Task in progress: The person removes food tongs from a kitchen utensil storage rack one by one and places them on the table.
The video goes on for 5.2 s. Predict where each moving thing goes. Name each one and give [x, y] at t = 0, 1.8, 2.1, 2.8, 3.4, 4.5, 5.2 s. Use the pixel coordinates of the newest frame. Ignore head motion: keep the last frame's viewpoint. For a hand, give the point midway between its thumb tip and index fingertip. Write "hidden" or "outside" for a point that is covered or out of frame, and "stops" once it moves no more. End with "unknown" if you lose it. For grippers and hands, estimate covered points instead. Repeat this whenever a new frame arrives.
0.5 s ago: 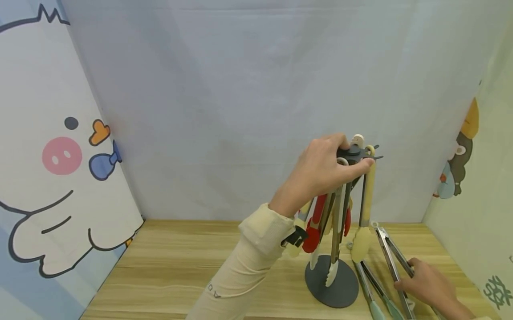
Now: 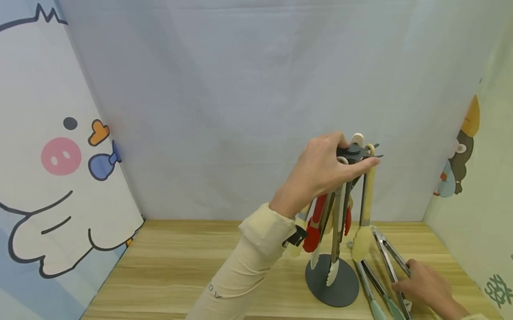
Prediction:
left hand: [351, 160] [348, 160] [348, 161] [347, 160] [346, 159] [338, 163] [339, 162]

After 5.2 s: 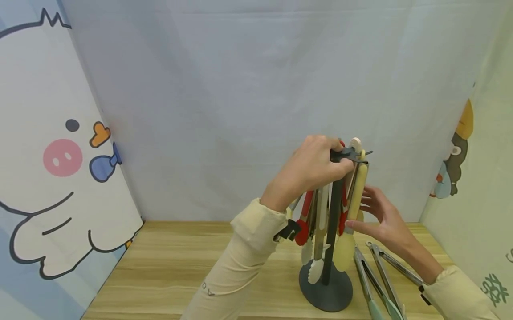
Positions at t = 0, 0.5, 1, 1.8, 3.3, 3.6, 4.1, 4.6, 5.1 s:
long yellow and steel tongs: [352, 214] [360, 217] [364, 218] [379, 220] [416, 223] [421, 227] [429, 234] [431, 242] [435, 249]
left hand: [337, 162] [335, 162] [350, 158] [349, 159] [346, 159] stops
right hand: [343, 200] [349, 203] [354, 202] [369, 205] [398, 214] [403, 217] [411, 222] [413, 233] [417, 241]

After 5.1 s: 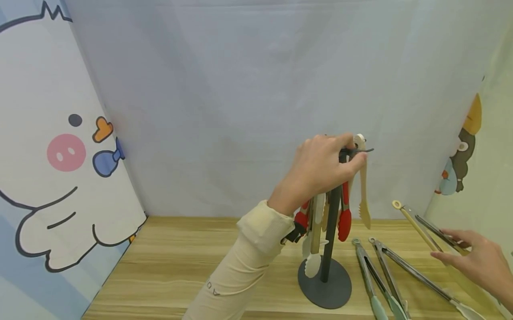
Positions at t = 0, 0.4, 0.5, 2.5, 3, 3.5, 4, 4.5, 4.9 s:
long yellow and steel tongs: [441, 247] [442, 252] [443, 253] hidden hidden [443, 273] stops

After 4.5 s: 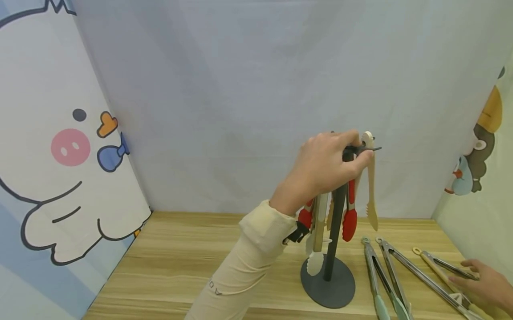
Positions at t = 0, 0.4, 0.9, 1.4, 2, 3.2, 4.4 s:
left hand: [352, 157] [355, 158] [355, 157] [347, 155] [328, 150] [316, 161] [317, 187]
right hand: [441, 264] [441, 255] [440, 243] [426, 225] [413, 203] [371, 163] [323, 157]

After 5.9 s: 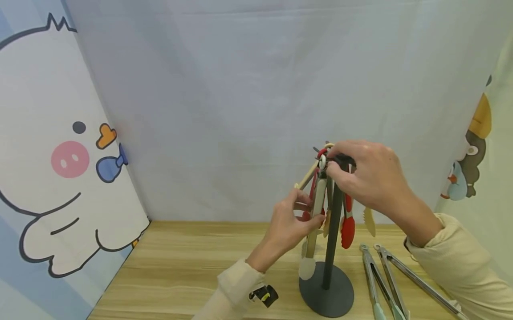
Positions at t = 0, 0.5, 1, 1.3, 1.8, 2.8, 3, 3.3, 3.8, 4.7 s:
white and steel tongs: [314, 219] [311, 224] [308, 225] [305, 224] [297, 230] [277, 237] [275, 237] [271, 240] [267, 243] [270, 251]
left hand: [311, 208] [310, 210] [309, 211] [305, 210] [298, 212] [281, 214] [279, 214] [275, 216] [271, 219] [273, 227]
right hand: [322, 162] [324, 164] [324, 161] [326, 161] [325, 161] [330, 163] [332, 164] [333, 164] [334, 165] [331, 170]

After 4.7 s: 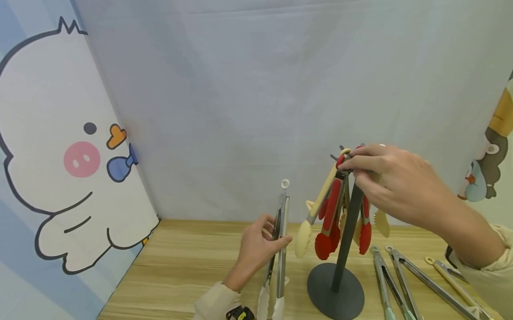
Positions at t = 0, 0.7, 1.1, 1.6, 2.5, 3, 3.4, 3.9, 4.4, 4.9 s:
white and steel tongs: [277, 252] [284, 257] [287, 257] [291, 259] [290, 264] [289, 265] [290, 266] [289, 268] [289, 272] [290, 277]
left hand: [280, 228] [284, 231] [287, 231] [291, 227] [289, 234] [285, 234] [284, 237] stops
right hand: [341, 170] [339, 173] [337, 173] [333, 173] [329, 178] [334, 175] [338, 177] stops

